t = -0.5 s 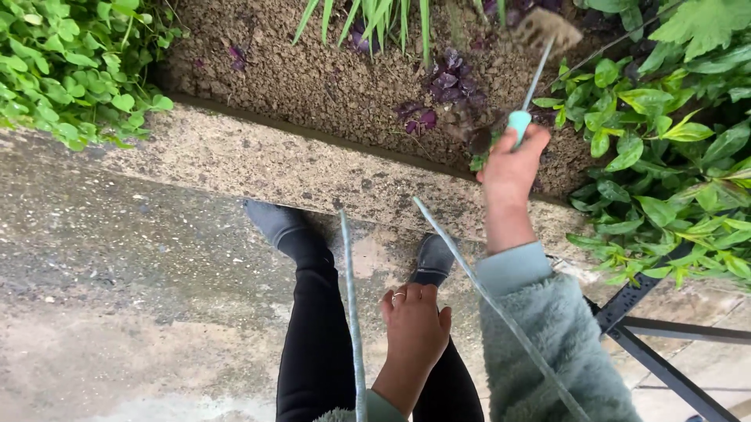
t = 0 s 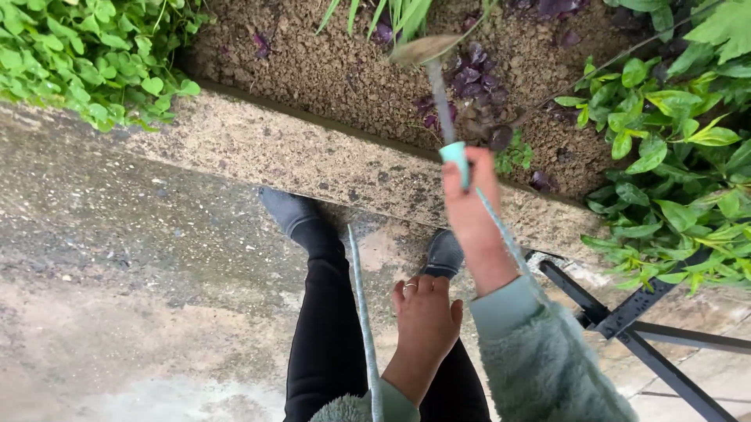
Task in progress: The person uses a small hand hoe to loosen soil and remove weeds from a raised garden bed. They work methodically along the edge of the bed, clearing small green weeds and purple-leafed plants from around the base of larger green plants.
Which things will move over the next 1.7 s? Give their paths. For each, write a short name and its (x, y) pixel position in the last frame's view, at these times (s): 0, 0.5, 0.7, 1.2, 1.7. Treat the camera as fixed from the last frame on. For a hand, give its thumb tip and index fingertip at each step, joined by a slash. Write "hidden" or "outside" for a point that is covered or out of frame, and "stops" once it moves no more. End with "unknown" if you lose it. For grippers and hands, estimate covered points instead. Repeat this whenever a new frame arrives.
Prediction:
small hand hoe with mint-green handle: (442, 105) (391, 135) (304, 103) (326, 128) (319, 23)
left hand: (459, 303)/(443, 289) (456, 298)/(439, 282) (444, 302)/(438, 278) (385, 300)/(374, 280) (316, 301)/(305, 281)
right hand: (453, 161)/(458, 154) (409, 179)/(418, 167) (343, 141)/(351, 126) (348, 163)/(363, 149) (349, 87)/(362, 82)

